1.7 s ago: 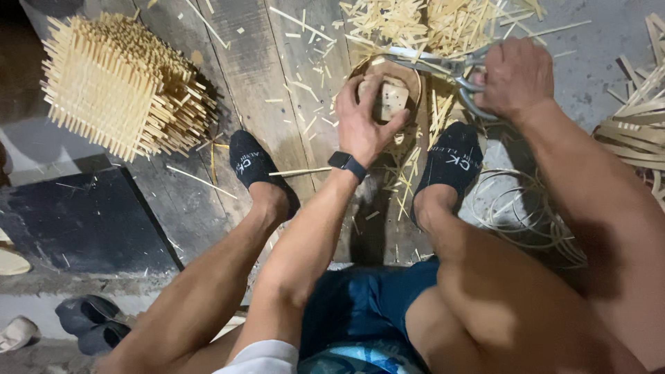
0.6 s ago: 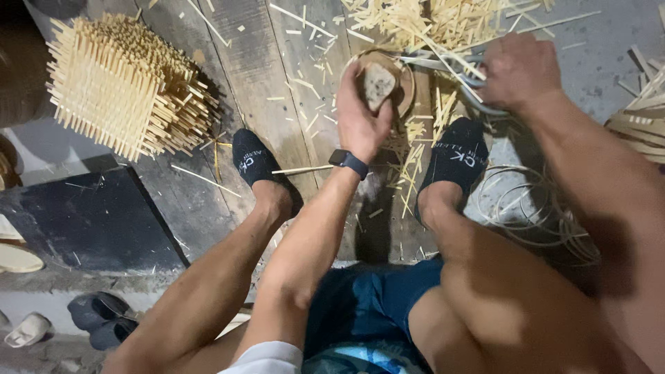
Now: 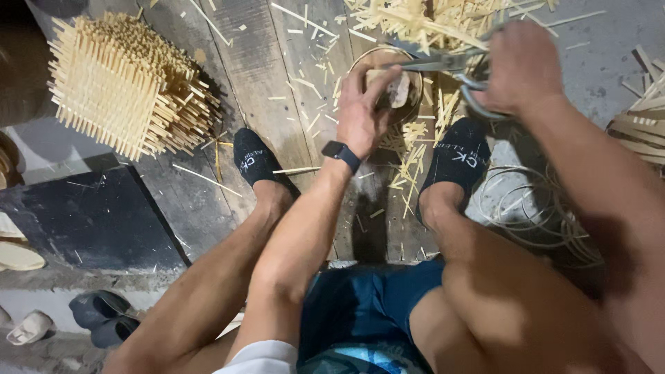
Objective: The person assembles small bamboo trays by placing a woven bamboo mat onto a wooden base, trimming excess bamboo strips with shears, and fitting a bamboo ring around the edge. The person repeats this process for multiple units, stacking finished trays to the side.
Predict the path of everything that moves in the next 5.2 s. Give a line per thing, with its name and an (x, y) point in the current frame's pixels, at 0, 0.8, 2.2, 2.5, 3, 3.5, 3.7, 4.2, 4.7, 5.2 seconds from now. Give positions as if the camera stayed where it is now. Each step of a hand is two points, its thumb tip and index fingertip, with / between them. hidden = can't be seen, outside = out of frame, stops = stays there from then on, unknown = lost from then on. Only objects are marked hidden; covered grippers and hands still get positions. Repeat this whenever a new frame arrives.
large metal shears: (455, 63) (461, 68) (538, 21) stops
round wooden base with block handle: (389, 85) (384, 84) (389, 87) (400, 103) (402, 96) (409, 86) (386, 93) (372, 87) (372, 87) hidden
round woven bamboo tray: (387, 81) (383, 82) (384, 92) (378, 92) (344, 86) hidden hidden hidden hidden hidden
woven bamboo mat: (106, 91) (106, 91) (106, 91) (106, 91) (106, 91) (106, 91) (106, 91) (100, 71) (44, 61) (368, 93)
left hand: (387, 107)/(394, 67) (387, 122)/(406, 84) (365, 107)/(368, 106) (381, 87)/(378, 78) (321, 45)/(331, 53) (331, 56)/(330, 42) (370, 75)/(371, 69) (103, 92)/(97, 98) (39, 86)/(51, 95) (340, 105)/(320, 95)
right hand: (475, 77)/(503, 51) (491, 79)/(505, 75) (422, 104)/(418, 111) (392, 116)/(418, 84) (411, 101)/(413, 96) (434, 78)/(421, 81) (413, 73)/(394, 80) (415, 82)/(411, 88) (428, 69)/(422, 78) (406, 91)/(410, 80)

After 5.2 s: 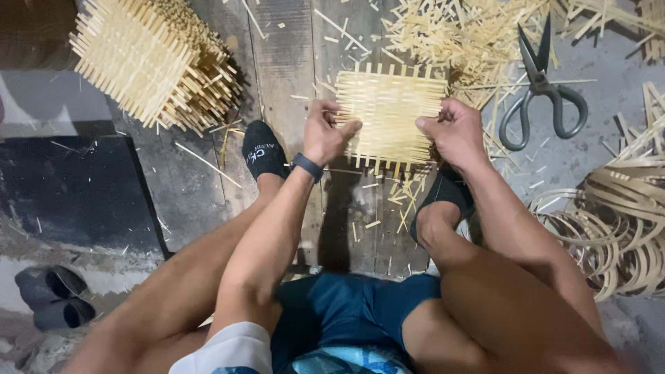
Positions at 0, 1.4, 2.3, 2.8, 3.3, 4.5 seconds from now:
woven bamboo mat: (390, 116) (394, 134) stops
thin bamboo ring: hidden hidden (603, 147) (481, 147) (427, 184) (392, 103)
bundle of bamboo rings: hidden (607, 213) (660, 159) (633, 148) stops
left hand: (356, 123)/(339, 109) (286, 123)/(265, 108) (296, 93)/(267, 73) (428, 83)/(454, 90) (382, 52)/(403, 117) (345, 68)/(347, 72)
right hand: (419, 122)/(424, 113) (516, 255)/(517, 248) (579, 160)/(588, 157) (495, 214)/(525, 159) (412, 142)/(409, 130) (439, 103)/(439, 91)

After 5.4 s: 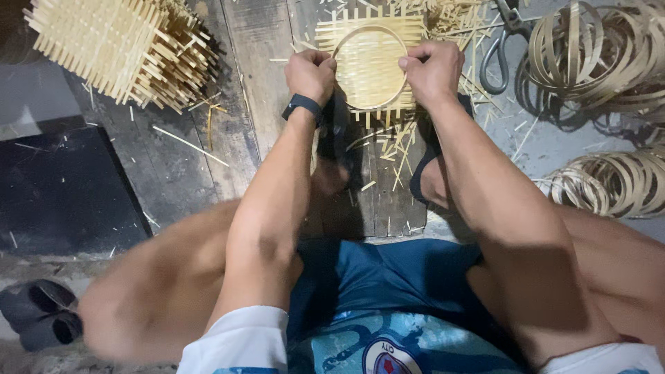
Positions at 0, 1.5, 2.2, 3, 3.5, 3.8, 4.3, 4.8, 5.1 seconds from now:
large metal shears: (512, 25) (512, 25) (512, 25) (512, 25) (500, 69) (464, 72) (454, 48) (436, 41) (445, 39)
round wooden base with block handle: hidden hidden hidden (360, 70) (375, 53) (374, 55) (381, 55) (388, 64) (383, 59)
woven bamboo mat: (370, 64) (387, 73) (375, 76) (372, 51) (385, 35) (382, 41) (386, 39) (392, 47) (383, 43)
thin bamboo ring: (370, 68) (383, 80) (370, 78) (360, 67) (376, 50) (374, 53) (380, 50) (387, 57) (380, 55)
bundle of bamboo rings: (592, 50) (592, 50) (592, 50) outside (604, 6) stops
left hand: (330, 59)/(328, 58) (386, 35)/(379, 37) (392, 47)/(388, 15) (386, 78)/(358, 42) (395, 78)/(389, 46) (391, 77)/(357, 28) (391, 77)/(366, 29) (382, 91)/(389, 26) (384, 70)/(370, 32)
right hand: (405, 61)/(411, 55) (372, 110)/(371, 124) (474, 26)/(477, 29) (527, 53)/(540, 45) (478, 115)/(486, 104) (456, 106)/(483, 87) (458, 74)/(478, 58) (458, 69)/(474, 52) (454, 62)/(481, 44)

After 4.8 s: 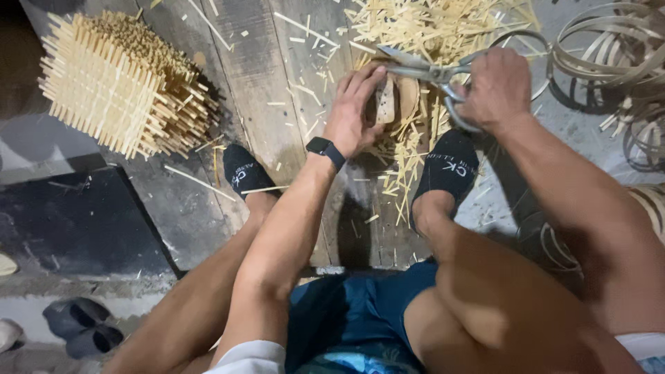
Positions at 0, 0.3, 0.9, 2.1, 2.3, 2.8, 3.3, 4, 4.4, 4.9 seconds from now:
large metal shears: (437, 75) (447, 72) (446, 72) (440, 73) (436, 71) (430, 73) (489, 48) (464, 34) stops
round wooden base with block handle: (388, 99) (383, 93) (376, 95) (371, 92) (374, 92) (378, 100) (368, 98) (384, 124) (376, 111) (379, 107)
woven bamboo mat: (389, 87) (379, 82) (375, 89) (369, 87) (372, 86) (376, 96) (370, 97) (387, 116) (376, 113) (375, 104)
thin bamboo ring: (387, 91) (379, 89) (374, 93) (367, 89) (370, 88) (376, 97) (370, 96) (389, 116) (376, 113) (375, 104)
left hand: (381, 129)/(384, 68) (383, 108)/(365, 73) (390, 122)/(377, 77) (368, 119)/(367, 74) (372, 114)/(390, 76) (368, 124)/(398, 93) (337, 63)/(327, 55) (373, 88)/(377, 78) (352, 124)/(359, 120) (358, 118)/(357, 108)
right hand: (466, 96)/(484, 77) (461, 89)/(491, 70) (467, 89)/(488, 75) (459, 100)/(475, 84) (450, 89)/(477, 73) (453, 90)/(474, 67) (465, 62)/(520, 41) (407, 105)/(412, 99) (410, 118)/(409, 122) (411, 110)/(412, 112)

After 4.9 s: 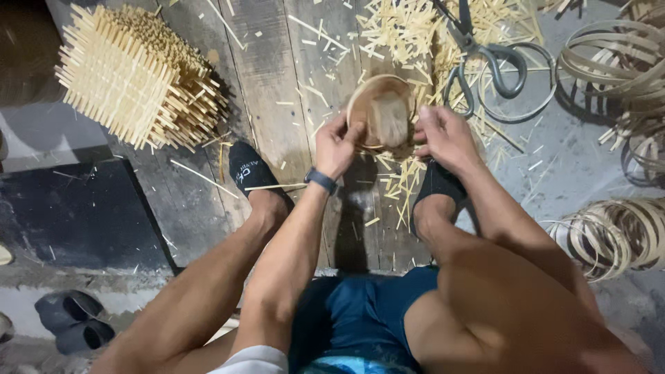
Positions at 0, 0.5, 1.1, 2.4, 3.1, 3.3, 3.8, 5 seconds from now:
round wooden base with block handle: (384, 114) (417, 127) (412, 108) (363, 112) (363, 112) hidden hidden hidden
woven bamboo mat: (116, 78) (116, 78) (116, 78) (219, 64) (316, 70) (365, 112) (363, 118) (356, 132)
woven bamboo mat: hidden hidden hidden (193, 65) (275, 49) (269, 65) stops
thin bamboo ring: (516, 82) (516, 82) (516, 82) (516, 82) (516, 82) (516, 82) (516, 82) (444, 124)
left hand: (364, 124)/(363, 114) (352, 77)/(356, 89) (329, 40)/(327, 43) (156, 74)/(151, 68) (265, 88)/(244, 80) (335, 114)/(315, 101) (336, 124)/(318, 116) (393, 98)/(415, 98)
right hand: (416, 118)/(417, 121) (414, 123)/(420, 106) (433, 107)/(423, 99) (428, 82)/(416, 89) (436, 81)/(415, 81) (402, 106)/(406, 94) (405, 115)/(414, 102) (483, 176)/(497, 135)

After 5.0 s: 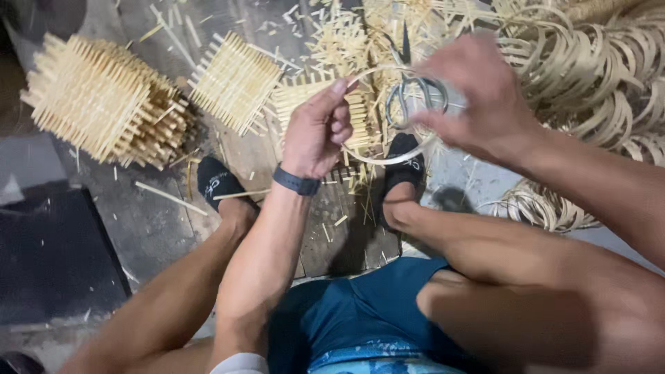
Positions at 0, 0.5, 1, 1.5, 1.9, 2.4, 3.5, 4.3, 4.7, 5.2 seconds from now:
woven bamboo mat: (317, 116) (317, 116) (317, 116) (317, 116) (317, 116) (317, 116) (316, 115) (319, 110) (318, 121) (332, 100)
thin bamboo ring: (384, 114) (368, 151) (319, 73) (323, 103) (324, 118) (323, 119) (327, 123) (329, 127) (325, 124) (327, 111)
left hand: (339, 83)/(357, 85) (308, 61)/(330, 111) (263, 66)/(282, 69) (280, 76)/(284, 91) (293, 121)/(289, 115) (294, 121)/(287, 117) (323, 90)/(316, 82) (331, 85)/(324, 95) (332, 92)/(325, 87) (332, 148)/(326, 132)
right hand: (412, 127)/(415, 90) (337, 108)/(341, 104) (374, 45)/(354, 66) (356, 76)/(351, 87) (353, 105)/(353, 96) (351, 106)/(355, 98) (332, 151)/(331, 166) (348, 101)/(355, 108) (398, 50)/(407, 48) (402, 114)/(428, 93)

